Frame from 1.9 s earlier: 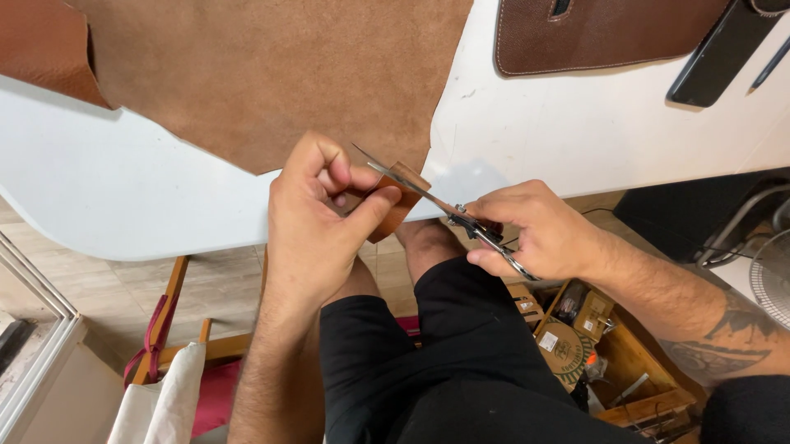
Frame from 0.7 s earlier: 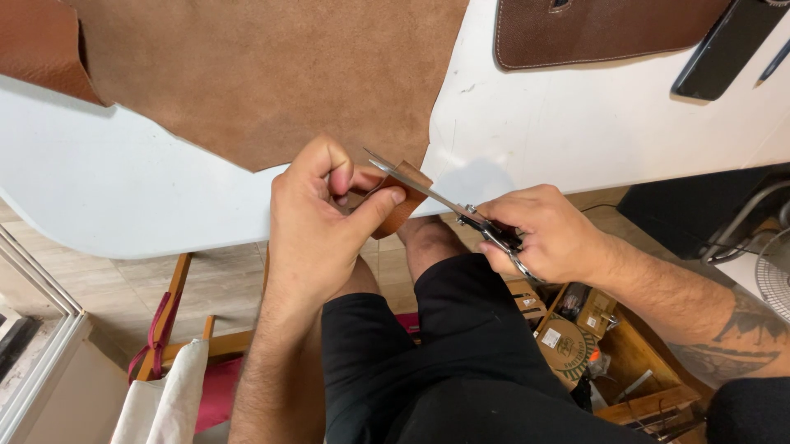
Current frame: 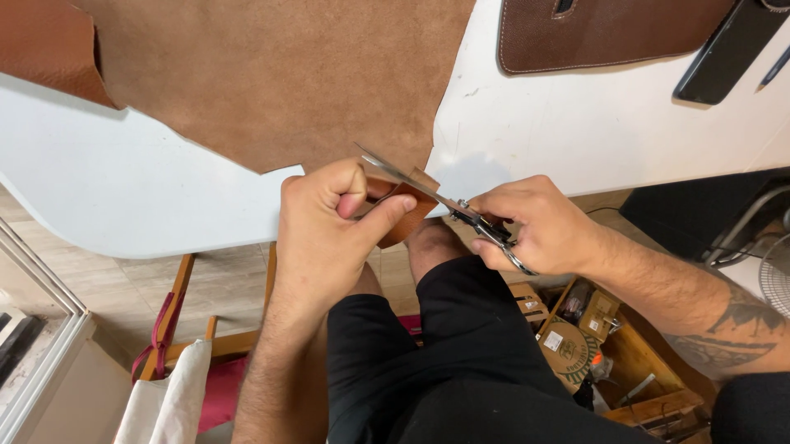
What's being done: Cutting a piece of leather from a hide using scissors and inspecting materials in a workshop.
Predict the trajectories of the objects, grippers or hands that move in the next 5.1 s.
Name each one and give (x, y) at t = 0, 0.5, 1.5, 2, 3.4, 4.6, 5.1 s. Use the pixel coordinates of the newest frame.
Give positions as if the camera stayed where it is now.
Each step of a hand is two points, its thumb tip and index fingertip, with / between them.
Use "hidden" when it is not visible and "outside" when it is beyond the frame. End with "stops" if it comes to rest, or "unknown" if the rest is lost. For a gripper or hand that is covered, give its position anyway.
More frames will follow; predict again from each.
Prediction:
metal scissors with black handles: (454, 208) (446, 146) (355, 46) stops
small brown leather tab: (405, 215) (396, 253) (366, 229) hidden outside outside outside
left hand: (405, 202)/(332, 218) (390, 241)/(340, 244) (380, 245)/(384, 206) unknown
right hand: (473, 241)/(473, 222) (457, 172)/(482, 121) (521, 316)/(527, 332) (535, 325)/(542, 346) outside outside outside

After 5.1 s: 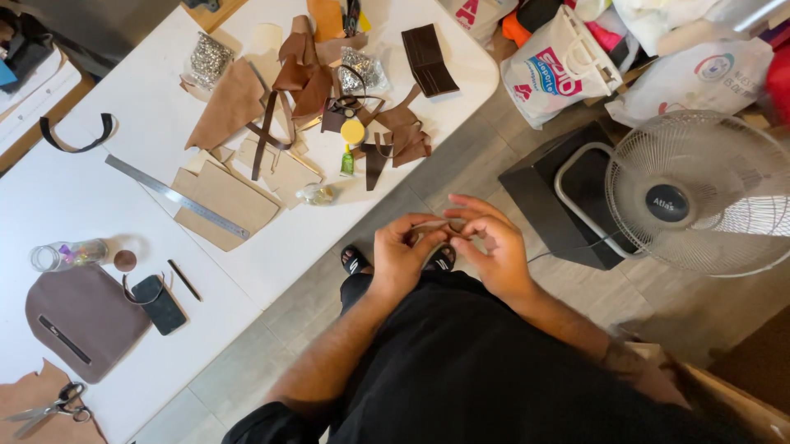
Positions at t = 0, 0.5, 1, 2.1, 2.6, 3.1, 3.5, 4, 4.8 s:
small brown leather tab: (447, 229) (366, 240) (330, 244) (332, 248) (323, 273) (317, 287) (327, 290) (322, 285) (294, 278)
small brown leather tab: (422, 231) (338, 238) (301, 247) (315, 265) (296, 291) (290, 294) (315, 299) (331, 293) (299, 281)
left hand: (450, 236)/(443, 220) (362, 240)/(358, 220) (324, 242)/(317, 229) (327, 251)/(315, 247) (313, 279)/(296, 272) (290, 291)/(288, 282) (321, 294)/(327, 292) (321, 286)/(325, 277) (307, 283)/(295, 268)
right hand: (447, 240)/(458, 240) (375, 241)/(385, 234) (337, 245)/(344, 233) (337, 240)/(336, 235) (326, 274)/(326, 264) (323, 280)/(322, 276) (325, 284)/(327, 278) (322, 281)/(326, 279) (310, 313)/(316, 307)

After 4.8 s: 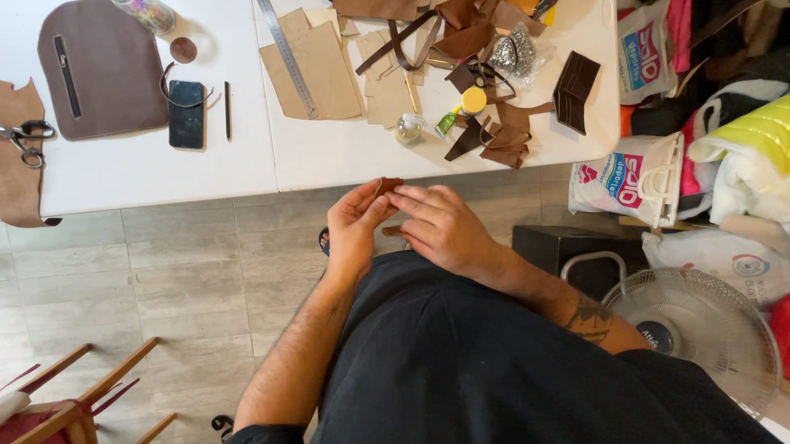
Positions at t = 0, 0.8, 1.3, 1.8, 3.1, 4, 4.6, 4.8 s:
small brown leather tab: (390, 186) (408, 212) (305, 238) (137, 294) outside outside outside outside
small brown leather tab: (379, 191) (383, 213) (276, 244) (123, 325) outside outside outside hidden
left hand: (387, 199)/(383, 178) (377, 219)/(375, 215) (276, 245)/(280, 230) (124, 307)/(125, 307) outside outside outside outside
right hand: (397, 227)/(404, 225) (411, 208)/(411, 203) (306, 233)/(308, 225) (131, 288)/(128, 281) outside/(6, 431) outside outside outside

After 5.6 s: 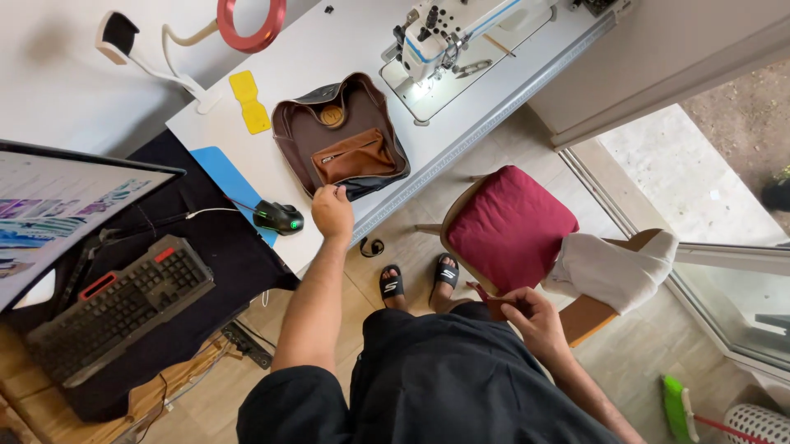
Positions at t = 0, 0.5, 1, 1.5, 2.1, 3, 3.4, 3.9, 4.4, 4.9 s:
small brown leather tab: (494, 306) (538, 291) (490, 443) outside outside outside outside outside outside outside
open black and brown leather bag: (339, 138) (392, 190) (554, 379) outside outside outside stops
left hand: (342, 187)/(342, 193) (405, 189)/(399, 199) outside outside outside outside outside outside outside outside
right hand: (503, 306)/(504, 301) (540, 290)/(545, 283) (491, 443)/outside outside outside outside outside outside outside outside

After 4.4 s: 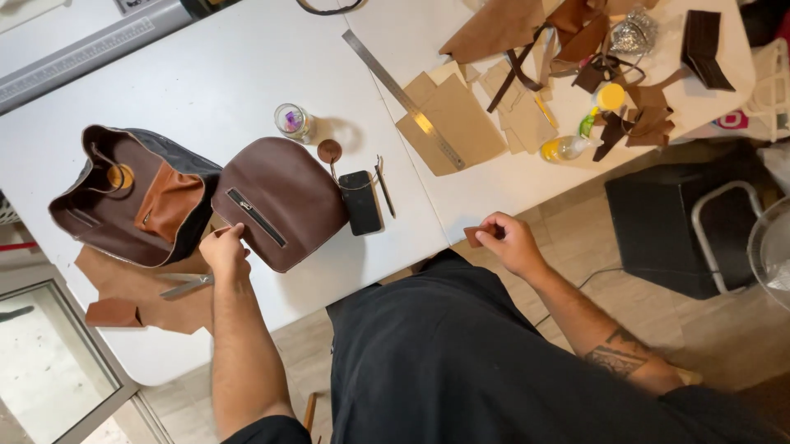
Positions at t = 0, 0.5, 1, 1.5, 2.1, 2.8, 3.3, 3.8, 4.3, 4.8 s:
small brown leather tab: (475, 236) (452, 247) (366, 293) outside outside outside outside outside outside outside
brown leather panel with zipper: (279, 202) (253, 253) (243, 420) outside outside outside stops
left hand: (242, 223)/(236, 229) (258, 286)/(257, 289) outside outside outside outside outside outside outside outside
right hand: (478, 235)/(481, 229) (453, 242)/(454, 237) (365, 292)/(368, 289) outside outside outside outside outside outside outside

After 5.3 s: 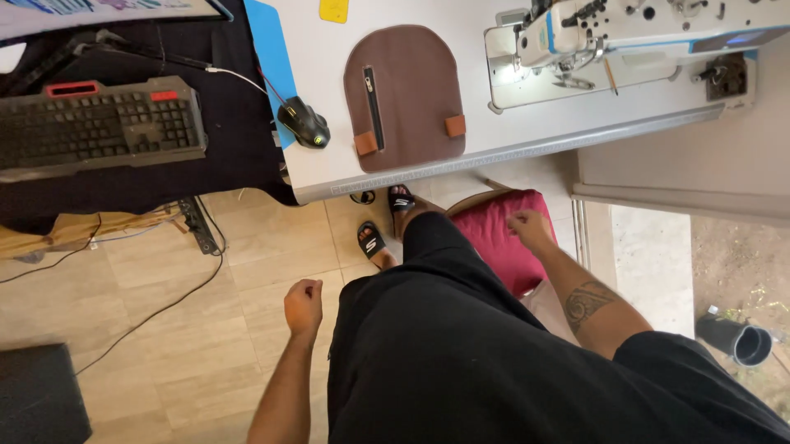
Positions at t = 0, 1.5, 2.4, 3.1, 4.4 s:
pink plastic bin of hardware: hidden hidden (278, 171) (272, 203) (288, 226)
left hand: (320, 282)/(317, 285) (364, 274)/(360, 275) (327, 262)/(324, 260) (331, 256)/(322, 254) (337, 233)/(336, 235)
right hand: (505, 219)/(508, 218) (328, 252)/(325, 250) (284, 173)/(279, 162) (299, 221)/(282, 215) (318, 240)/(314, 246)

